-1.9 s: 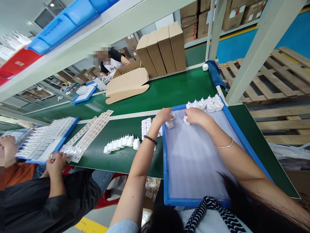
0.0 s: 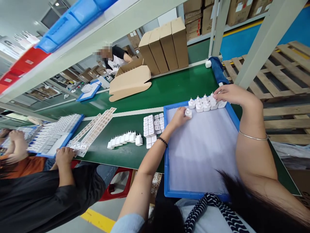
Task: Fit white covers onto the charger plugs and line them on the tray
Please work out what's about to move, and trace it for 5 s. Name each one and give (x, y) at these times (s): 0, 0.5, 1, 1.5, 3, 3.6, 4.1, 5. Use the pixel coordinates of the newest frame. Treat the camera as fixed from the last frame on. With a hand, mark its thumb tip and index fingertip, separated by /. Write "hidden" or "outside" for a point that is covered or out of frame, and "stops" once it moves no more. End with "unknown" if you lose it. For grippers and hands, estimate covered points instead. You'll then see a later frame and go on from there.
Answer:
white charger plug: (188, 113) (193, 109) (185, 116) stops
clear film sheet of white covers: hidden hidden hidden hidden (159, 148) (173, 134) (168, 128) (165, 142)
left hand: (189, 119)/(188, 112) (195, 114)/(188, 102) (158, 132)/(154, 125) (159, 128)/(162, 123) (156, 143)/(164, 139) (158, 137)/(162, 146) (172, 136)/(168, 132) (161, 144)/(167, 152)
right hand: (214, 97)/(213, 97) (223, 88)/(223, 86) (211, 88)/(209, 86) (205, 94)/(202, 93) (154, 151)/(160, 151) (174, 132)/(177, 133) (170, 128)/(175, 129) (161, 143)/(168, 144)

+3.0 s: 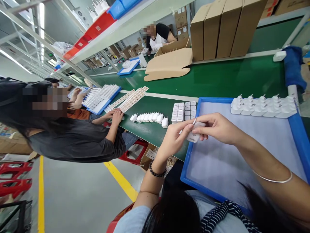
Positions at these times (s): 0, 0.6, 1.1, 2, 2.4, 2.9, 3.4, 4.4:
clear film sheet of white covers: (195, 131) (210, 124) (204, 116) (201, 129) (202, 132) (210, 118) (206, 126) (213, 106)
left hand: (194, 126)/(201, 125) (192, 122)/(191, 132) (205, 126)/(200, 121) (197, 129)/(197, 140) (199, 133)/(210, 147) (194, 130)/(196, 136) (207, 132)/(199, 138) (212, 136)/(205, 146)
right hand: (191, 133)/(195, 135) (211, 122)/(214, 125) (205, 117)/(211, 119) (198, 128)/(204, 131) (198, 133)/(205, 136) (205, 120)/(215, 123) (202, 129)/(211, 132) (213, 109)/(219, 111)

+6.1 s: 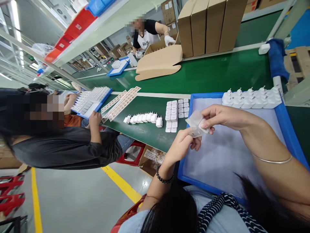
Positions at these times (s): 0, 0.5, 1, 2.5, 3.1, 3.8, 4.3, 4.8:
clear film sheet of white covers: (197, 124) (193, 119) (195, 116) (187, 114) (185, 119) (188, 118) (187, 123) (200, 109)
left hand: (195, 139)/(200, 143) (195, 127)/(191, 132) (192, 128)/(197, 136) (193, 124)/(187, 129) (189, 125)/(186, 131) (191, 128)/(188, 133) (191, 133)/(186, 129) (177, 124)/(179, 132)
right hand: (199, 129)/(199, 130) (198, 124)/(214, 126) (195, 117)/(203, 119) (185, 123)/(191, 124) (185, 126)/(190, 132) (188, 126)/(196, 132) (188, 130)/(196, 135) (202, 111)/(210, 116)

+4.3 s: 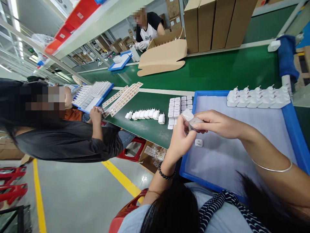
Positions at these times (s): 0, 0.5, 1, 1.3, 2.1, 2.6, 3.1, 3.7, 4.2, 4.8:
clear film sheet of white covers: (191, 120) (205, 106) (207, 120) (196, 120) (198, 130) (204, 125) (206, 117) (202, 123) (204, 108) (194, 108)
white square cover: hidden (179, 121) (209, 148) stops
white square cover: hidden hidden hidden hidden hidden hidden hidden hidden (190, 123) (207, 132)
left hand: (194, 130)/(190, 126) (182, 121)/(183, 129) (187, 117)/(198, 118) (193, 122)/(188, 118) (194, 128)/(195, 136) (187, 119)/(187, 130) (207, 126)/(199, 131) (200, 128)/(200, 135) (185, 123)/(185, 134) (200, 120)/(196, 123)
right hand: (192, 127)/(201, 133) (208, 108)/(216, 114) (207, 112)/(208, 119) (204, 109)/(196, 109) (196, 131)/(194, 133) (207, 126)/(206, 128) (203, 119)/(214, 121) (200, 126)/(199, 125) (205, 105)/(210, 103) (194, 107)/(196, 115)

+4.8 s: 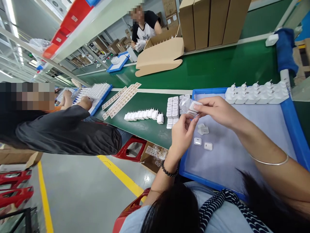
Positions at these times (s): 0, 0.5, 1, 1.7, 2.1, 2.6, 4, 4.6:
clear film sheet of white covers: (190, 107) (186, 115) (192, 109) (189, 112) (187, 117) (186, 119) hidden hidden
left hand: (197, 119)/(193, 122) (191, 121)/(191, 123) (191, 128)/(191, 139) (191, 122)/(190, 131) (199, 125)/(190, 126) (192, 124)/(190, 128) (162, 149)/(165, 153) (146, 147)/(152, 149)
right hand: (190, 107)/(193, 114) (185, 116)/(189, 123) (192, 109)/(195, 113) (189, 111)/(191, 118) (189, 123)/(193, 121) (188, 123)/(192, 121) (203, 112)/(201, 112) (206, 131)/(201, 128)

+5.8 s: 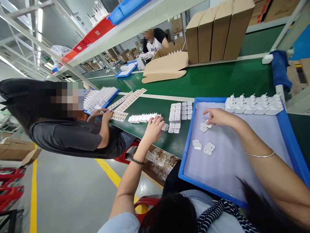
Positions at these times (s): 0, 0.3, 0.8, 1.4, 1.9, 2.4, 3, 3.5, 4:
white square cover: (208, 124) (203, 125) (187, 128) (189, 155) (187, 158) stops
white charger plug: (164, 127) (170, 138) (178, 143) (179, 155) (181, 159) stops
left hand: (161, 129)/(166, 125) (176, 143)/(170, 138) (188, 152)/(183, 137) (196, 168)/(188, 146) (200, 173)/(189, 148) (200, 174)/(185, 148) (201, 173)/(184, 148) (200, 171)/(184, 149) (201, 170)/(184, 149)
right hand: (208, 122)/(203, 119) (206, 111)/(202, 113) (188, 129)/(185, 119) (186, 151)/(191, 152) (184, 152)/(191, 154) (184, 153)/(192, 156) (183, 154)/(191, 157) (183, 152)/(190, 155) (184, 151)/(190, 154)

